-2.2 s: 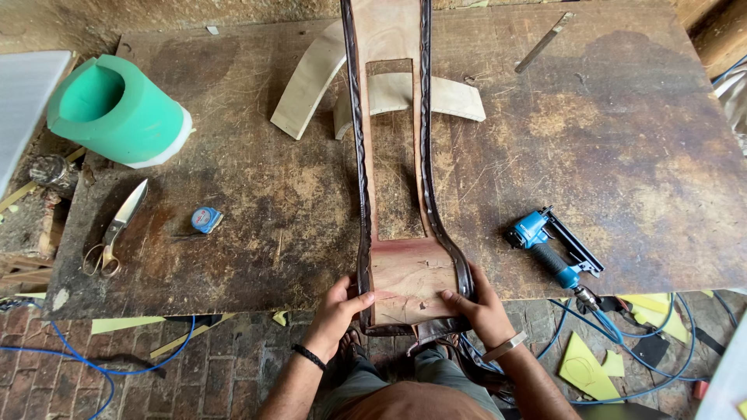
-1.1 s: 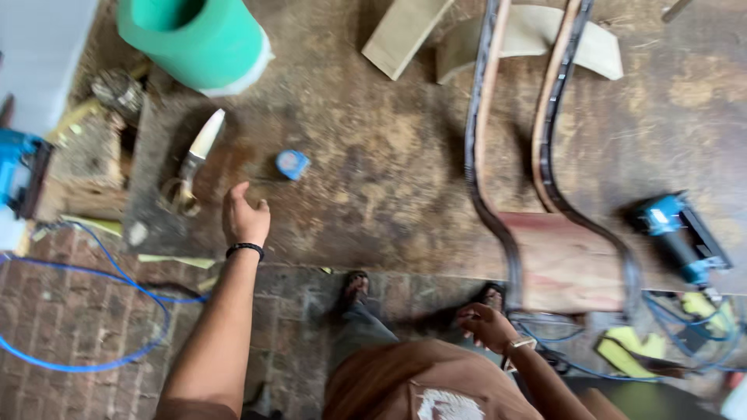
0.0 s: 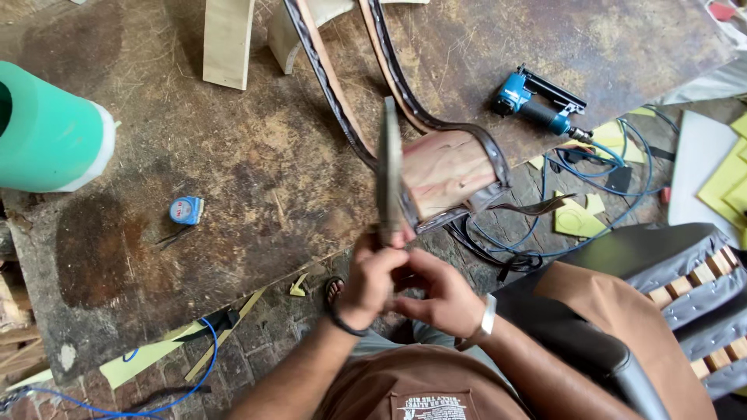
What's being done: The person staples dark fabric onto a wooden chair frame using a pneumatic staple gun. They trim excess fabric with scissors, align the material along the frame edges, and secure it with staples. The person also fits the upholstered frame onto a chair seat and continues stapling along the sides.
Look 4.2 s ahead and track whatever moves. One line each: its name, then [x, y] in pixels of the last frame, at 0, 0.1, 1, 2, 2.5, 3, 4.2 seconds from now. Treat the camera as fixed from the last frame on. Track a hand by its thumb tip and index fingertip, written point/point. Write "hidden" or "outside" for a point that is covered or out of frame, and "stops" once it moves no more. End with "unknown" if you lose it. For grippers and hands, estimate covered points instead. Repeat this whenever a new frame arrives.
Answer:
large brass-handled scissors: [389, 204] [465, 208] [534, 257] [542, 224] [572, 194] [544, 143] [518, 270]
left hand: [395, 254]/[393, 245] [457, 258]/[452, 249] [454, 201]/[449, 205] [426, 269]/[399, 242] [450, 209]/[456, 209] [437, 217]/[446, 221] [458, 211]/[455, 217]
right hand: [396, 301]/[387, 266] [438, 298]/[432, 260] [496, 309]/[491, 304] [500, 276]/[502, 278] [509, 237]/[507, 236] [482, 195]/[496, 193] [495, 324]/[507, 323]

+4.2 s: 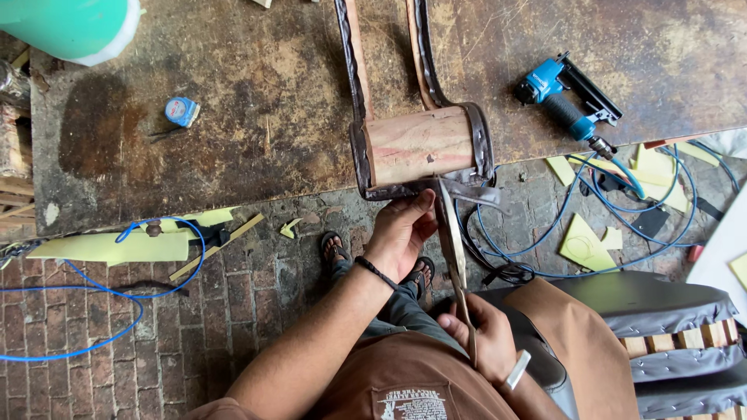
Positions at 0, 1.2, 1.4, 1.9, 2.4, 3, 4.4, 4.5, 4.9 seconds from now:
large brass-handled scissors: [455, 262] [445, 232] [443, 230] [476, 207] [460, 121] [452, 116] [450, 113] [453, 116] [446, 116]
left hand: [426, 195]/[426, 202] [433, 205]/[439, 204] [429, 206]/[435, 201] [426, 216]/[429, 228] [413, 193]/[417, 182] [393, 190]/[410, 195] [406, 186]/[421, 179] [411, 188]/[412, 181] [406, 182]/[411, 169]
right hand: [439, 320]/[454, 324] [430, 286]/[456, 292] [429, 281]/[462, 287] [457, 266]/[461, 269] [434, 193]/[433, 195] [429, 186]/[432, 190] [419, 191]/[417, 191] [418, 190]/[418, 194] [416, 190]/[416, 188]

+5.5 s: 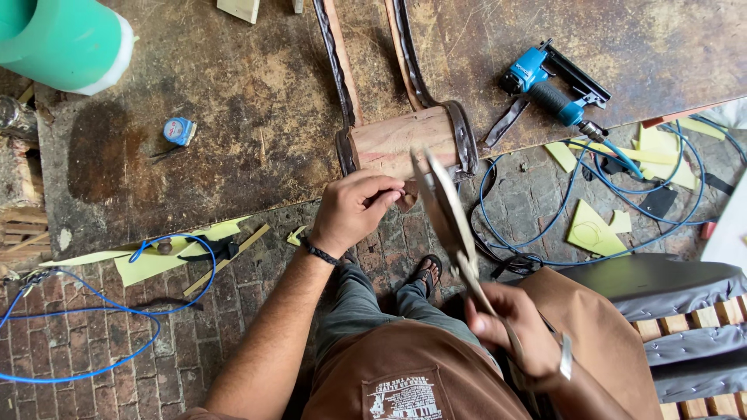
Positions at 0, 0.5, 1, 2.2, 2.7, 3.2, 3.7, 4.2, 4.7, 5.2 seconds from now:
large brass-handled scissors: [455, 239] [443, 267] [415, 240] [309, 194] [264, 128] [236, 144] stops
left hand: [398, 195]/[398, 187] [400, 193]/[394, 191] [395, 194]/[391, 195] [331, 181]/[325, 185] [285, 132]/[271, 118] [429, 221]/[434, 214] [426, 217]/[418, 213] [432, 213]/[426, 209] [429, 210]/[431, 204] [435, 206]/[429, 201]
right hand: [471, 327]/[478, 327] [476, 320]/[467, 341] [443, 285]/[436, 305] [360, 246]/[350, 240] [489, 245]/[495, 244] [465, 208]/[465, 199] [454, 210]/[450, 204] [448, 211]/[445, 208] [454, 211]/[449, 208] [539, 142]/[559, 122]

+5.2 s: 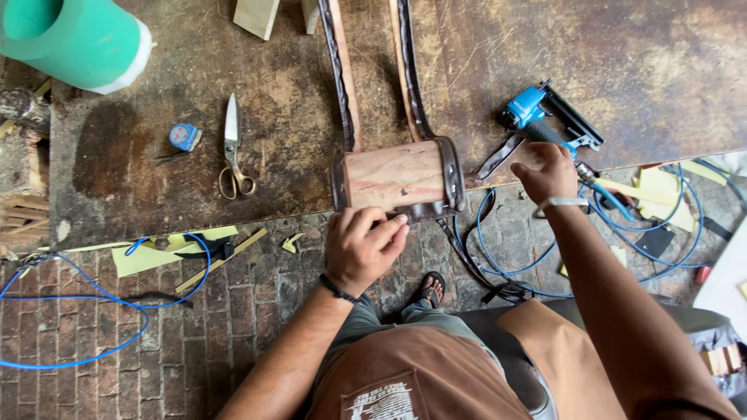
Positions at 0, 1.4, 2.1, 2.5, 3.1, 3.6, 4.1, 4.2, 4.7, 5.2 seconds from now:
curved wooden armrest frame: [393, 163] [372, 180] [380, 175] [381, 167] [384, 166] [379, 172] [385, 175] [385, 177] stops
blue pneumatic staple gun: [549, 119] [442, 270] [428, 281] [425, 272] [441, 274] [525, 185] [523, 149] [526, 153] [509, 168] [509, 168]
left hand: [406, 228]/[398, 223] [399, 236]/[393, 227] [397, 240]/[397, 215] [397, 240]/[394, 197] [371, 221]/[390, 187] [400, 234]/[379, 192] [380, 218]/[375, 186] [393, 231]/[375, 185] [391, 231]/[385, 191] [393, 238]/[386, 194]
right hand: [516, 166]/[534, 148] [443, 304]/[448, 279] [423, 315]/[432, 297] [421, 308]/[428, 294] [431, 307]/[438, 289] [521, 212]/[539, 183] [506, 168]/[519, 140] [498, 162]/[509, 145] [419, 237]/[412, 236] [413, 230]/[413, 238]

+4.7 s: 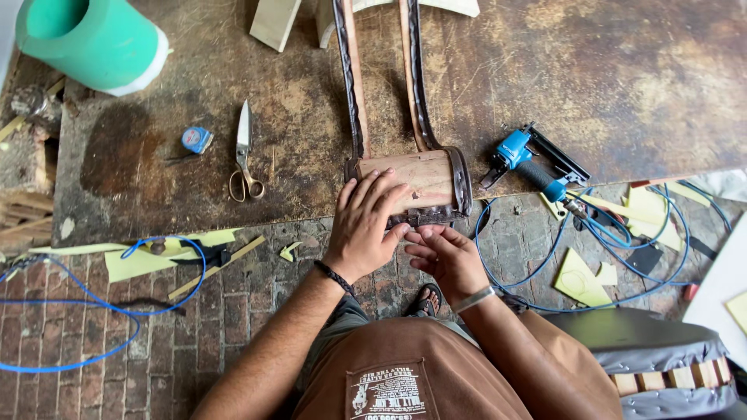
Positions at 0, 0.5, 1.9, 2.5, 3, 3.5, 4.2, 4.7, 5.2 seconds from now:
curved wooden armrest frame: [404, 167] [404, 170] [400, 184] [384, 192] [351, 198] [392, 29] [698, 369] outside outside
left hand: [405, 224]/[402, 183] [407, 230]/[403, 186] [410, 250]/[407, 243] [363, 226]/[337, 244] [329, 254]/[306, 268] [334, 223]/[316, 215] [500, 208]/[520, 193] [641, 348]/[640, 323] outside
right hand: [432, 231]/[423, 230] [425, 225]/[424, 233] [445, 238]/[443, 236] [404, 275]/[416, 276] [430, 197]/[448, 175] outside outside outside outside

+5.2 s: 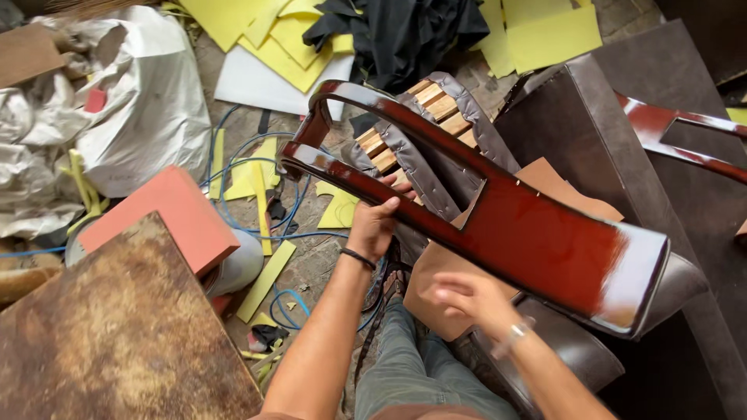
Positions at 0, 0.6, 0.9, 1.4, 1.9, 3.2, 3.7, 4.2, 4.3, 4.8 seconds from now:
curved wooden armrest frame: [496, 216] [456, 239] [453, 225] [438, 226] [431, 232] [426, 232] stops
tan leatherette sheet: [543, 192] [543, 192] [550, 211] [262, 298] hidden outside stops
left hand: [398, 201]/[394, 178] [382, 183]/[389, 173] [436, 259]/[401, 238] [198, 363]/[197, 358] [236, 354]/[197, 358] [409, 246]/[398, 251] stops
right hand: [450, 280]/[443, 266] [496, 226]/[504, 238] [487, 203]/[499, 221] [464, 206]/[476, 221] [459, 221]/[470, 231] [458, 224]/[457, 221] [462, 221]/[457, 218] [462, 217]/[458, 218] [463, 222]/[459, 219] [464, 224]/[460, 222]

